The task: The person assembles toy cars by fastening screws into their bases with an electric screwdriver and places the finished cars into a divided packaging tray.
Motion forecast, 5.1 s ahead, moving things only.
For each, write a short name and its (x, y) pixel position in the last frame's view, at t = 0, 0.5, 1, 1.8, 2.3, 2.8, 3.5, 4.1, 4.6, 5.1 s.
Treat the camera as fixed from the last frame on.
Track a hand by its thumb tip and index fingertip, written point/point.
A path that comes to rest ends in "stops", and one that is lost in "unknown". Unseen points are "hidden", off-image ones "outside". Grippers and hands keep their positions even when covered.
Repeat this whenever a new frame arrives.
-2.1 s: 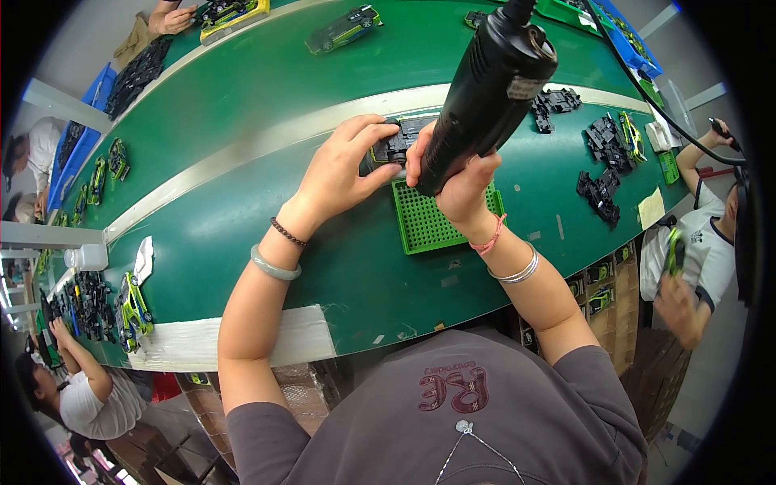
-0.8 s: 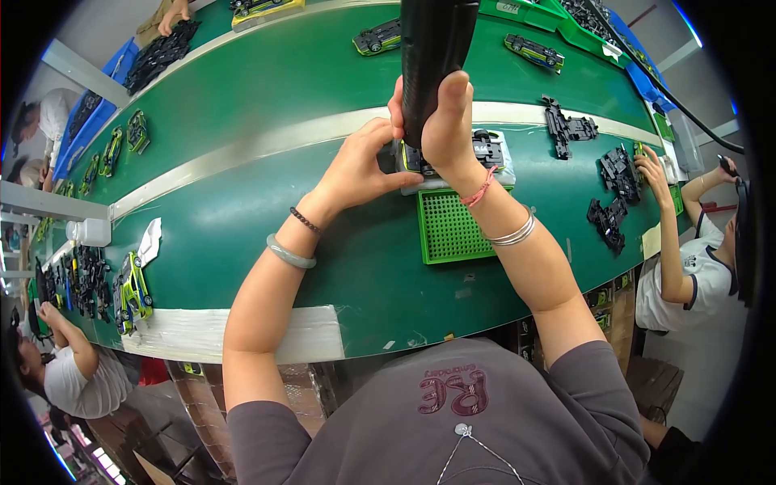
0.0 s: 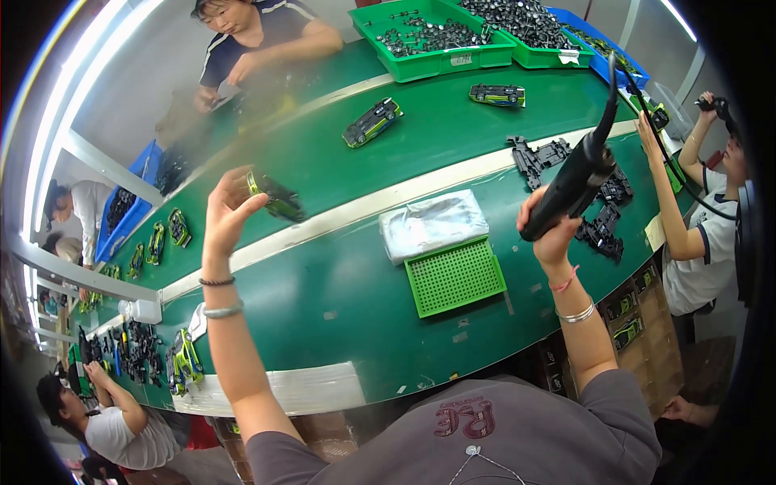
black electric screwdriver: (570, 188) (565, 194) (569, 198) (564, 184) (566, 163) (568, 155) (538, 177) (566, 155) (566, 188) (562, 194)
green and black toy car: (276, 196) (356, 168) (358, 165) (183, 363) (210, 431) (254, 461) (246, 451) stops
green and black toy car: hidden hidden hidden hidden hidden hidden hidden hidden (313, 158) (334, 141)
left hand: (267, 202)/(258, 171) (363, 149)/(353, 131) (346, 180)/(344, 159) (207, 377)/(173, 362) (233, 437)/(205, 434) (244, 459)/(250, 459) (231, 415)/(225, 419) (257, 387)/(246, 384) (256, 383)/(241, 381) (335, 160)/(322, 138)
right hand: (580, 223)/(526, 201) (574, 227)/(527, 210) (580, 231)/(533, 208) (582, 207)/(536, 193) (583, 188)/(538, 174) (585, 168)/(538, 163) (523, 152)/(478, 153) (586, 175)/(540, 163) (584, 219)/(535, 204) (572, 229)/(525, 202)

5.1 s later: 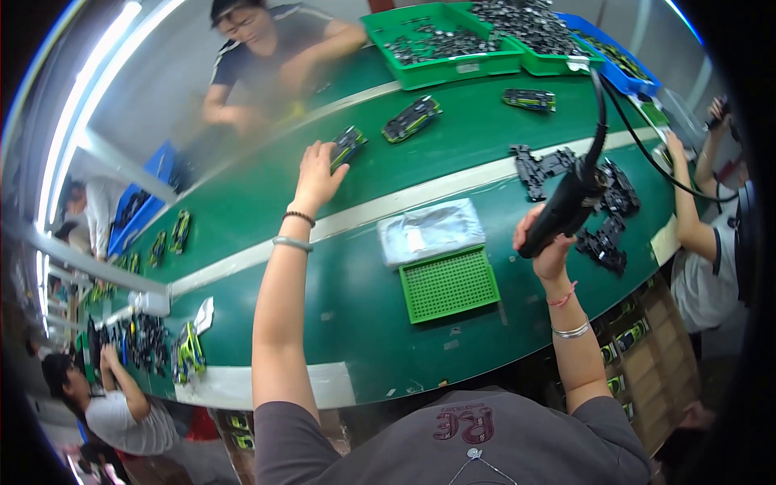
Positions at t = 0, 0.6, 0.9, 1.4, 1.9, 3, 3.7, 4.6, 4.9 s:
black electric screwdriver: (564, 206) (476, 171) (512, 171) (513, 230) (521, 238) stops
green and black toy car: (344, 148) (346, 161) (440, 217) (423, 216) (421, 213) (410, 219) stops
divided packaging tray with toy cars: (643, 358) (643, 358) (643, 358) (643, 358) (619, 370) (626, 373) (639, 380) (631, 369) (624, 368)
left hand: (345, 167)/(333, 145) (343, 176)/(340, 153) (424, 236)/(432, 207) (409, 232)/(418, 205) (408, 230)/(415, 200) (510, 410)/(518, 396) (531, 292)/(534, 291) (509, 278)/(507, 278) (525, 284)/(523, 284)
right hand: (570, 242)/(527, 214) (535, 221)/(504, 224) (533, 215)/(530, 218) (538, 269)/(567, 263) (629, 462)/(627, 472) (658, 465)/(660, 468) (656, 466)/(657, 467) (644, 450)/(644, 455) (626, 453)/(625, 457)

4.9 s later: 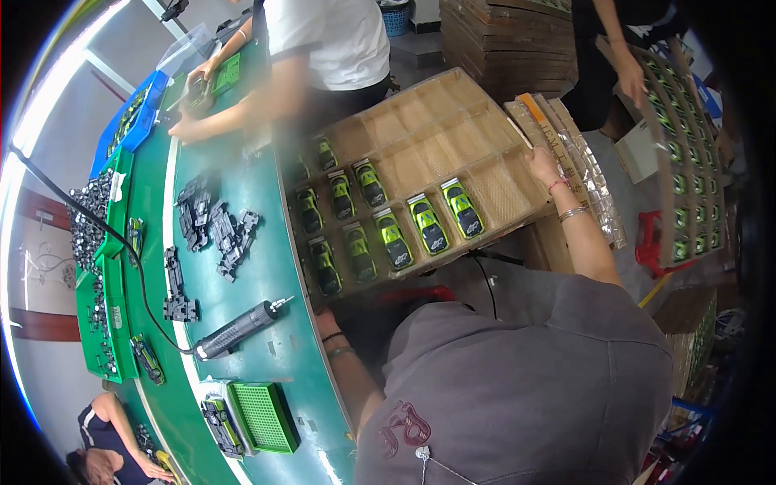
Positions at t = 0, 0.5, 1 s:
divided packaging tray with toy cars: (410, 179) (403, 184) (394, 186)
left hand: (302, 293)/(303, 293) (325, 290)/(322, 288) (331, 280)/(335, 283)
right hand: (527, 155)/(533, 153) (456, 218)/(470, 213) (425, 220)/(433, 207)

